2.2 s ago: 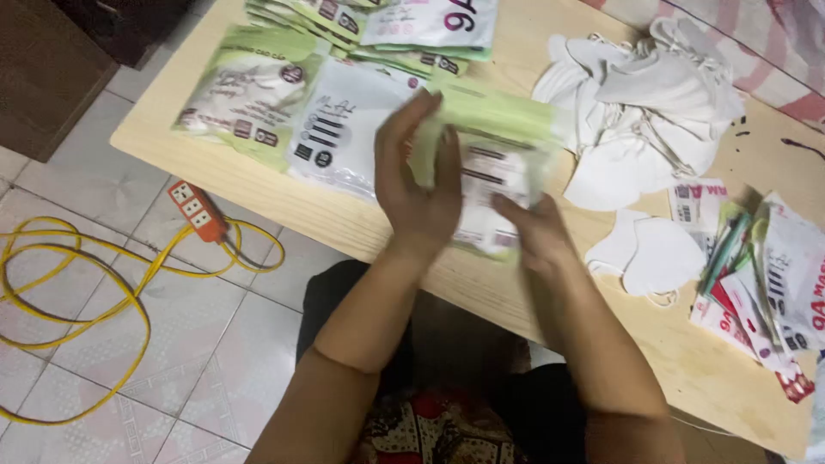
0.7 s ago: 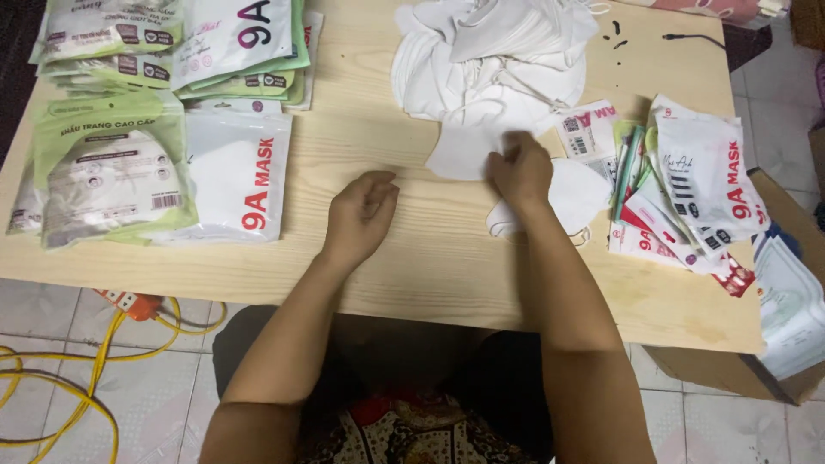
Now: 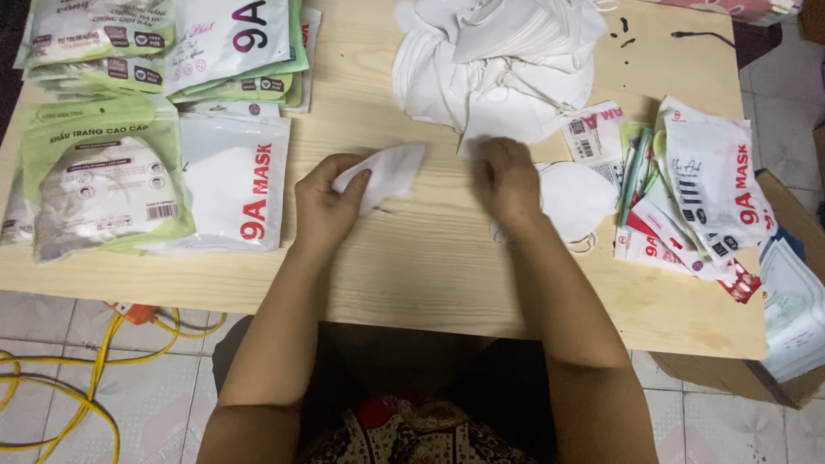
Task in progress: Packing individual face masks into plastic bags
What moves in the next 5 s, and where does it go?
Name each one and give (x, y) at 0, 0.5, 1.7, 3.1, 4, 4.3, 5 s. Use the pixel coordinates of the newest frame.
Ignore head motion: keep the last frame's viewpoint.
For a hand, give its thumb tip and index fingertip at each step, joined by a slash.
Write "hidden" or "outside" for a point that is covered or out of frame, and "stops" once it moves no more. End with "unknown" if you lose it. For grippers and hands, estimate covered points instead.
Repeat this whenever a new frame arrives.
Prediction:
small stack of white folded masks: (384, 177) (376, 183) (429, 237) (375, 188) (393, 209) (394, 211) (400, 227)
large pile of white masks: (496, 67) (496, 67) (496, 67) (482, 55) (481, 62) (479, 67) (489, 82)
left hand: (366, 173)/(365, 160) (365, 178)/(359, 154) (406, 193)/(421, 200) (347, 163)/(360, 149) (365, 188)/(376, 200) (367, 195)/(377, 207) (380, 208)/(384, 224)
right hand: (480, 163)/(478, 148) (492, 157)/(492, 146) (435, 199)/(437, 193) (527, 45)/outside outside (502, 25)/outside outside

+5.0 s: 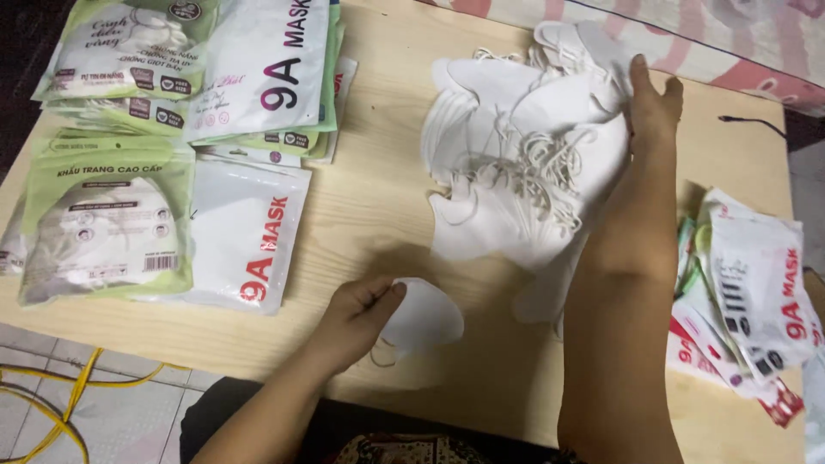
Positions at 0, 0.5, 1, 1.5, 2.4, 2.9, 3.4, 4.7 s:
small stack of white folded masks: (420, 314) (420, 305) (405, 323) (334, 272) (372, 273) (361, 264) (433, 324) (351, 276)
large pile of white masks: (526, 152) (514, 167) (478, 204) (454, 272) (470, 263) stops
left hand: (401, 290)/(404, 309) (403, 278)/(422, 282) (397, 288)/(411, 292) (285, 241)/(301, 218) (349, 258)/(364, 240) (329, 252)/(345, 229) (413, 293)/(432, 280) (308, 261)/(329, 238)
right hand: (639, 56)/(673, 80) (581, 91)/(615, 92) (538, 130)/(579, 126) (427, 337)/(424, 301) (422, 309)/(419, 302) (439, 310)/(436, 312) (461, 297)/(464, 287) (445, 303)/(445, 298)

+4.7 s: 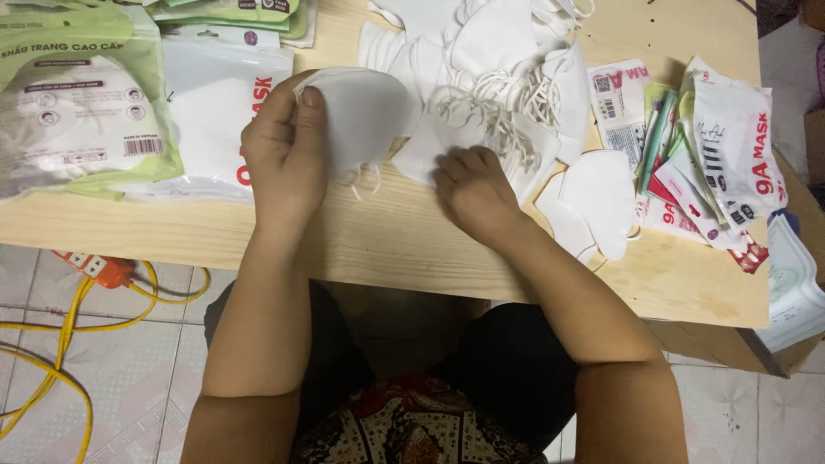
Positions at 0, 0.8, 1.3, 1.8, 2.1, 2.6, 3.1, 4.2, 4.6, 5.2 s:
small stack of white folded masks: (355, 119) (438, 182) (438, 188) (357, 115) (357, 115) (353, 116) (428, 180) (365, 121) (371, 130) (412, 171)
left hand: (309, 94)/(325, 79) (409, 136)/(427, 128) (421, 144)/(435, 137) (312, 100)/(320, 74) (315, 98)/(321, 73) (312, 97)/(320, 72) (400, 135)/(417, 123) (333, 105)/(334, 81) (336, 106)/(342, 83) (403, 141)/(409, 122)
right hand: (443, 183)/(443, 179) (473, 157)/(479, 152) (458, 152)/(466, 156) (441, 195)/(436, 167) (450, 186)/(449, 176) (429, 174)/(450, 184) (472, 172)/(477, 154) (428, 202)/(435, 167) (457, 189)/(450, 191) (472, 161)/(469, 139)

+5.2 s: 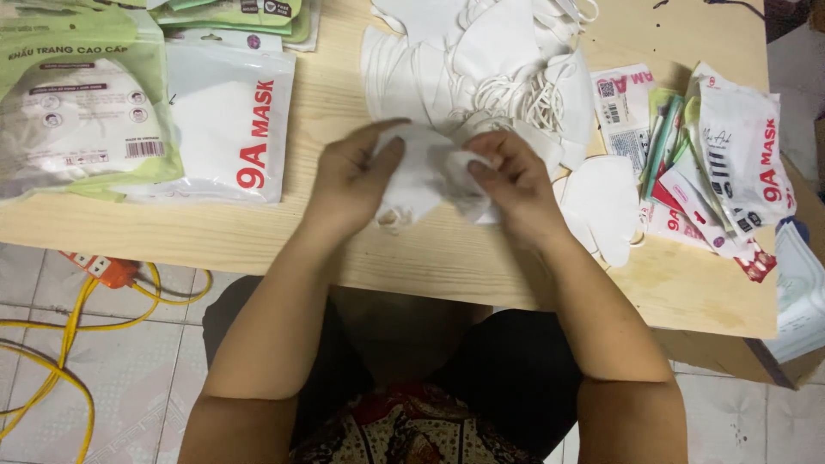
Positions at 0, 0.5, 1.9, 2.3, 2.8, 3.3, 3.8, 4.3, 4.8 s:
small stack of white folded masks: (410, 174) (437, 205) (361, 124) (418, 175) (435, 190) (398, 144) (376, 127) (365, 132) (437, 198)
left hand: (401, 145)/(408, 125) (423, 161)/(441, 146) (314, 98)/(321, 75) (400, 139)/(412, 121) (414, 142)/(432, 131) (364, 129)/(368, 99) (332, 107)/(334, 80) (331, 110)/(331, 82) (416, 154)/(424, 136)
right hand: (471, 164)/(468, 142) (454, 182)/(458, 171) (481, 168)/(476, 156) (483, 156)/(484, 151) (463, 152)/(466, 152) (444, 172)/(459, 150) (452, 193)/(459, 191) (489, 181)/(485, 177) (492, 189)/(482, 179)

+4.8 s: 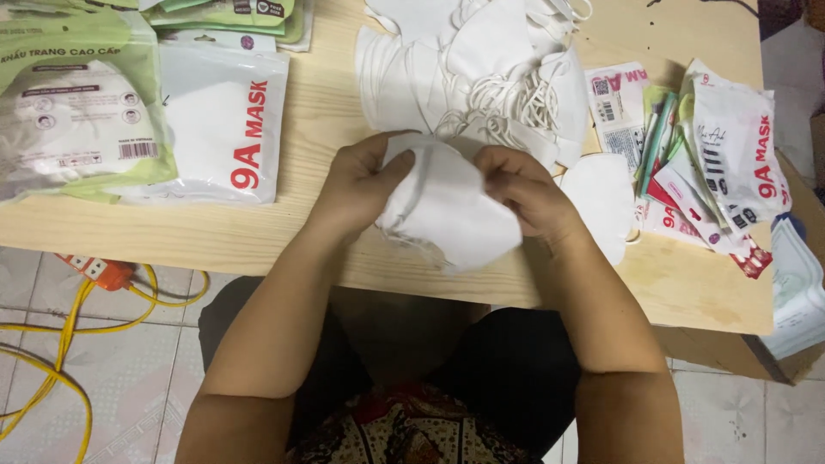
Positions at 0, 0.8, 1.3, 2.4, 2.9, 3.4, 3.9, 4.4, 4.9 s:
small stack of white folded masks: (432, 196) (413, 184) (434, 206) (366, 122) (371, 132) (369, 131) (372, 140) (403, 164) (433, 196)
left hand: (411, 152)/(418, 133) (409, 151)/(414, 139) (425, 170)/(439, 149) (309, 96)/(309, 71) (322, 104)/(332, 83) (322, 104)/(328, 77) (335, 110)/(340, 88) (380, 134)/(383, 111) (424, 158)/(430, 138)
right hand: (487, 187)/(477, 177) (431, 234)/(440, 194) (456, 185)/(453, 177) (442, 202)/(447, 174) (453, 192)/(462, 193) (470, 196)/(459, 171) (481, 185)/(477, 191) (515, 143)/(511, 138) (452, 160)/(459, 160)

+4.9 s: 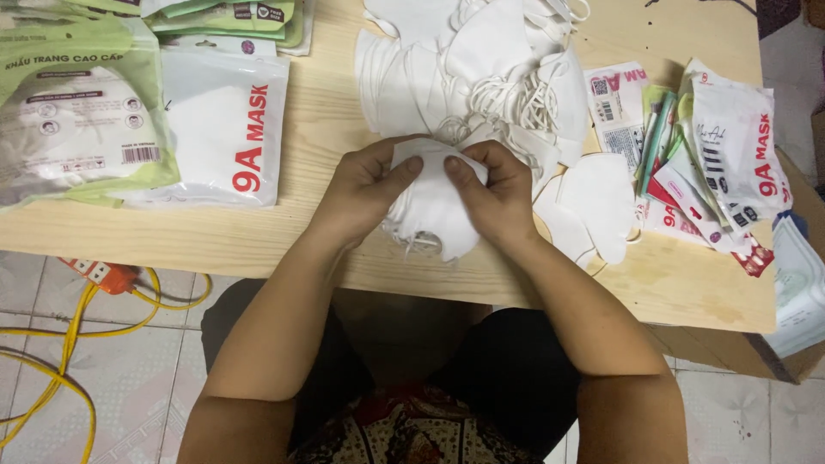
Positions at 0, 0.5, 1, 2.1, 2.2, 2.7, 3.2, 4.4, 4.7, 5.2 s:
small stack of white folded masks: (433, 197) (387, 137) (367, 132) (432, 204) (428, 198) (413, 197) (417, 183) (431, 199) (445, 161) (411, 203)
left hand: (424, 160)/(430, 140) (358, 129)/(356, 96) (326, 110)/(321, 82) (436, 185)/(430, 147) (418, 160)/(419, 140) (382, 149)/(386, 119) (343, 110)/(389, 115) (425, 203)/(436, 177) (399, 136)/(385, 102) (378, 121)/(397, 130)
right hand: (452, 161)/(459, 161) (462, 164)/(467, 152) (457, 191)/(463, 185) (438, 175)/(449, 176) (438, 172)/(448, 168) (426, 202)/(423, 162) (409, 192)/(421, 172) (446, 223)/(453, 154) (454, 181)/(471, 153) (432, 220)/(423, 185)

